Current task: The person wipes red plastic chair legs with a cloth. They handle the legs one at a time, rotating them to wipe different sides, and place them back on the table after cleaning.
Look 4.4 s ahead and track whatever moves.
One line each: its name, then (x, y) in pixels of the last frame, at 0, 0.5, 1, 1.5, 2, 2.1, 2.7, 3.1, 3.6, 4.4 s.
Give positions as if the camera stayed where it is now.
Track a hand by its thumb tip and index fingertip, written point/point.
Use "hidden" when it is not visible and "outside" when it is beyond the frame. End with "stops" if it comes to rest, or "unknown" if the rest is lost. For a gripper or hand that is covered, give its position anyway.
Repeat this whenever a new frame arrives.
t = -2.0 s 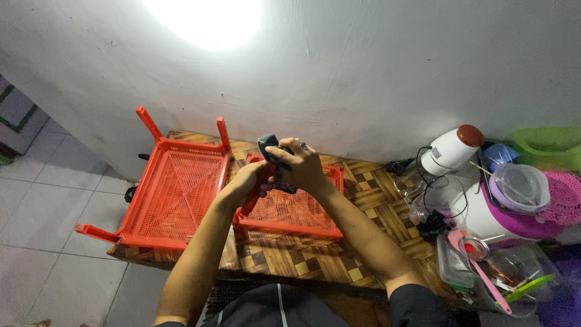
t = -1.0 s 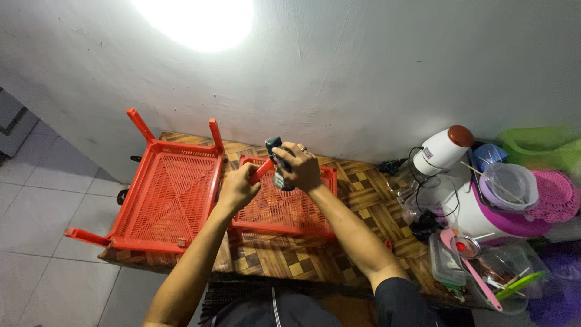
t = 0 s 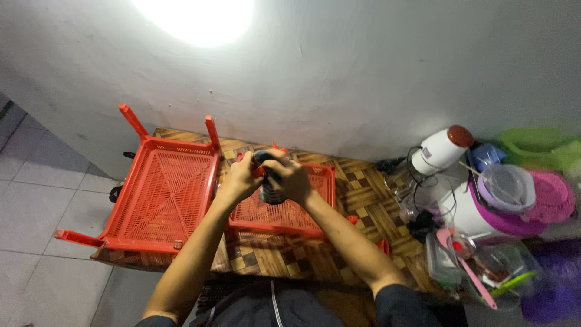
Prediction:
red plastic leg: (257, 170) (254, 172) (257, 168) (262, 168) (256, 159) (252, 157) (256, 154) (252, 156) (242, 155) (245, 145)
dark plaid cloth: (270, 180) (275, 177) (292, 166) (285, 169) (261, 185) (259, 195) (265, 184) (273, 186) (272, 200) (272, 185)
left hand: (262, 175)/(253, 162) (257, 178)/(249, 166) (257, 180)/(254, 162) (256, 163)/(265, 169) (247, 150)/(257, 157) (244, 152)/(253, 157) (252, 144)/(260, 140) (254, 149)/(247, 139) (245, 143)/(240, 139) (250, 134)/(254, 132)
right hand: (270, 174)/(269, 166) (275, 172)/(270, 159) (291, 153)/(290, 141) (290, 150)/(289, 138) (261, 182)/(262, 160) (258, 189)/(257, 168) (265, 174)/(265, 158) (272, 171)/(272, 156) (264, 190)/(261, 176) (287, 155)/(278, 145)

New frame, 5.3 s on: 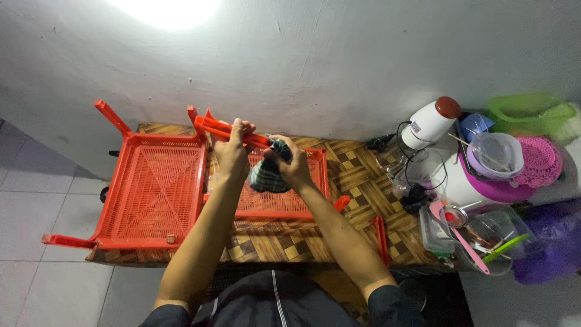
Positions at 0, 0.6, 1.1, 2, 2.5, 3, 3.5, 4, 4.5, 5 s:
red plastic leg: (234, 134) (243, 136) (224, 138) (238, 151) (244, 150) (228, 154) (251, 167) (253, 168) (257, 163) (256, 160)
dark plaid cloth: (270, 170) (272, 182) (301, 157) (264, 166) (277, 164) (272, 173) (261, 174) (269, 163) (291, 153) (279, 159)
left hand: (238, 122)/(227, 118) (236, 127)/(242, 126) (210, 134)/(217, 133) (243, 142)/(244, 132) (244, 140)/(249, 137) (234, 135)/(234, 144) (248, 144)/(262, 146) (251, 145)/(264, 149) (255, 146)/(266, 139) (258, 146)/(264, 125)
right hand: (263, 151)/(270, 136) (286, 145)/(285, 163) (327, 133)/(320, 131) (265, 158)/(269, 148) (275, 157)/(278, 145) (270, 160)/(271, 149) (257, 170)/(255, 158) (263, 167)/(261, 154) (289, 135)/(290, 125) (278, 144)/(276, 134)

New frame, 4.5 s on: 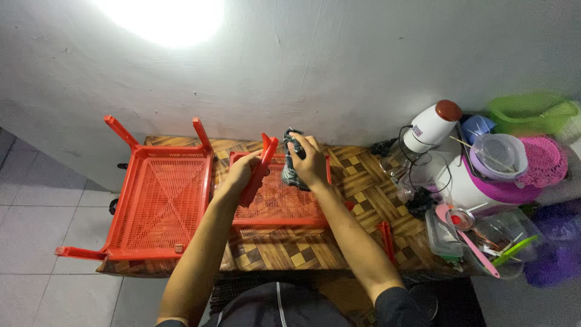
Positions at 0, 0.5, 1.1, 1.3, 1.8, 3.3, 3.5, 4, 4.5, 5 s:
red plastic leg: (259, 173) (258, 170) (257, 170) (256, 169) (259, 170) (256, 174) (257, 179) (257, 171) (257, 166) (248, 150)
dark plaid cloth: (292, 162) (281, 168) (285, 157) (283, 162) (280, 166) (282, 160) (269, 175) (268, 175) (267, 190) (263, 191)
left hand: (256, 157)/(267, 149) (259, 157)/(264, 135) (255, 159)/(264, 137) (255, 157)/(265, 134) (259, 157)/(267, 137) (255, 161)/(260, 142) (257, 159)/(264, 145) (256, 153)/(262, 140) (257, 153)/(267, 148) (243, 149)/(245, 139)
right hand: (289, 145)/(290, 135) (278, 153)/(277, 144) (285, 140)/(285, 130) (281, 152)/(280, 140) (279, 147)/(278, 138) (278, 156)/(275, 146) (266, 179)/(263, 168) (263, 170)/(260, 160) (268, 165)/(266, 156) (257, 173)/(255, 162)

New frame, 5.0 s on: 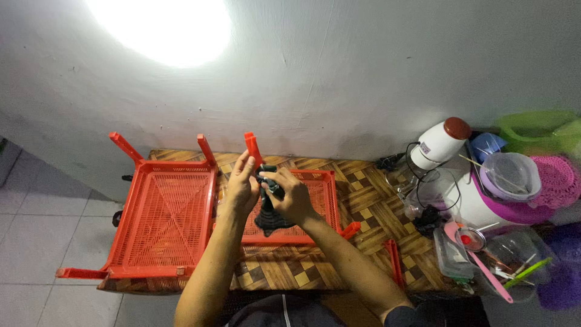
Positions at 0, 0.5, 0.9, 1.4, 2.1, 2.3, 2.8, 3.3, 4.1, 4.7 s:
red plastic leg: (255, 161) (249, 172) (246, 174) (246, 180) (256, 187) (256, 188) (251, 177) (254, 175) (279, 168) (256, 169)
dark plaid cloth: (271, 203) (286, 219) (280, 210) (274, 213) (274, 202) (276, 209) (291, 232) (289, 230) (288, 223) (284, 211)
left hand: (250, 159)/(253, 149) (243, 161)/(238, 154) (240, 161)/(235, 158) (229, 158)/(240, 152) (249, 158)/(260, 156) (248, 157)/(258, 156) (243, 152)/(252, 150) (247, 152)/(253, 146) (263, 167)/(266, 161) (251, 167)/(253, 162)
right hand: (264, 185)/(263, 174) (270, 203)/(268, 195) (274, 191)/(274, 180) (265, 208)/(261, 197) (267, 194)/(259, 177) (267, 204)/(259, 186) (272, 210)/(265, 199) (271, 215)/(266, 202) (292, 196)/(287, 194) (308, 185)/(295, 179)

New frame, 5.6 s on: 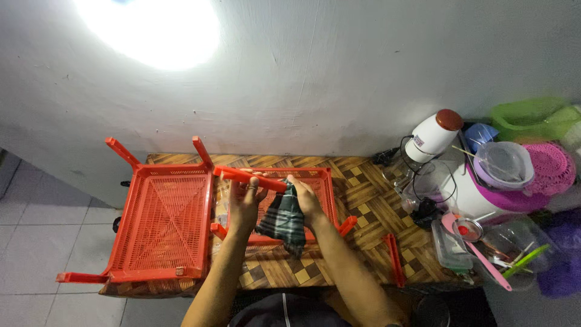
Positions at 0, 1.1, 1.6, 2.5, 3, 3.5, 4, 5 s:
red plastic leg: (251, 179) (250, 174) (251, 167) (257, 177) (267, 192) (265, 212) (258, 202) (264, 191)
dark plaid cloth: (284, 217) (283, 212) (281, 204) (293, 218) (298, 202) (277, 189) (258, 209) (268, 199)
left hand: (255, 180)/(253, 173) (251, 174)/(249, 167) (253, 168)/(252, 160) (261, 180)/(261, 168) (260, 186)/(269, 181) (260, 196)/(273, 203) (250, 193)/(262, 200) (258, 186)/(266, 173)
right hand: (292, 176)/(279, 181) (296, 171)/(283, 174) (292, 171)/(287, 172) (299, 172)/(290, 181) (299, 177)/(296, 172) (274, 180)/(274, 175) (254, 221)/(255, 211) (265, 204)/(265, 195)

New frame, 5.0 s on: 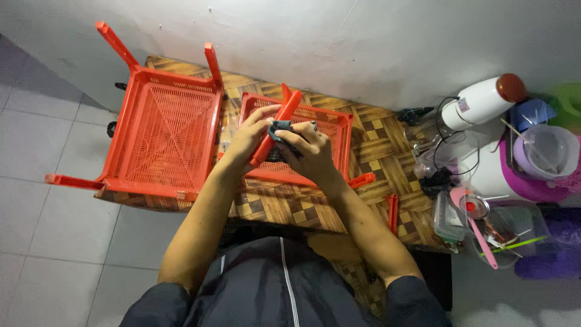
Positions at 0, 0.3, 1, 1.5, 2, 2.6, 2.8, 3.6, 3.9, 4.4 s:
red plastic leg: (275, 128) (278, 135) (276, 126) (281, 137) (281, 137) (278, 141) (279, 141) (283, 141) (284, 144) (277, 129)
dark plaid cloth: (281, 138) (291, 131) (282, 144) (292, 135) (288, 141) (296, 129) (289, 140) (294, 141) (318, 120) (285, 154)
left hand: (270, 121)/(281, 107) (272, 126)/(285, 113) (268, 121)/(277, 106) (277, 127)/(286, 114) (277, 126)/(286, 113) (277, 129)/(286, 115) (276, 130)/(286, 118) (281, 137)/(285, 127) (282, 141)/(284, 137) (271, 127)/(274, 124)
right hand: (277, 143)/(280, 133) (286, 134)/(289, 126) (278, 148)/(280, 138) (289, 132)/(289, 125) (283, 142)/(281, 133) (288, 133)/(289, 122) (282, 143)/(282, 133) (287, 145)/(287, 135) (315, 119)/(317, 111) (281, 148)/(282, 137)

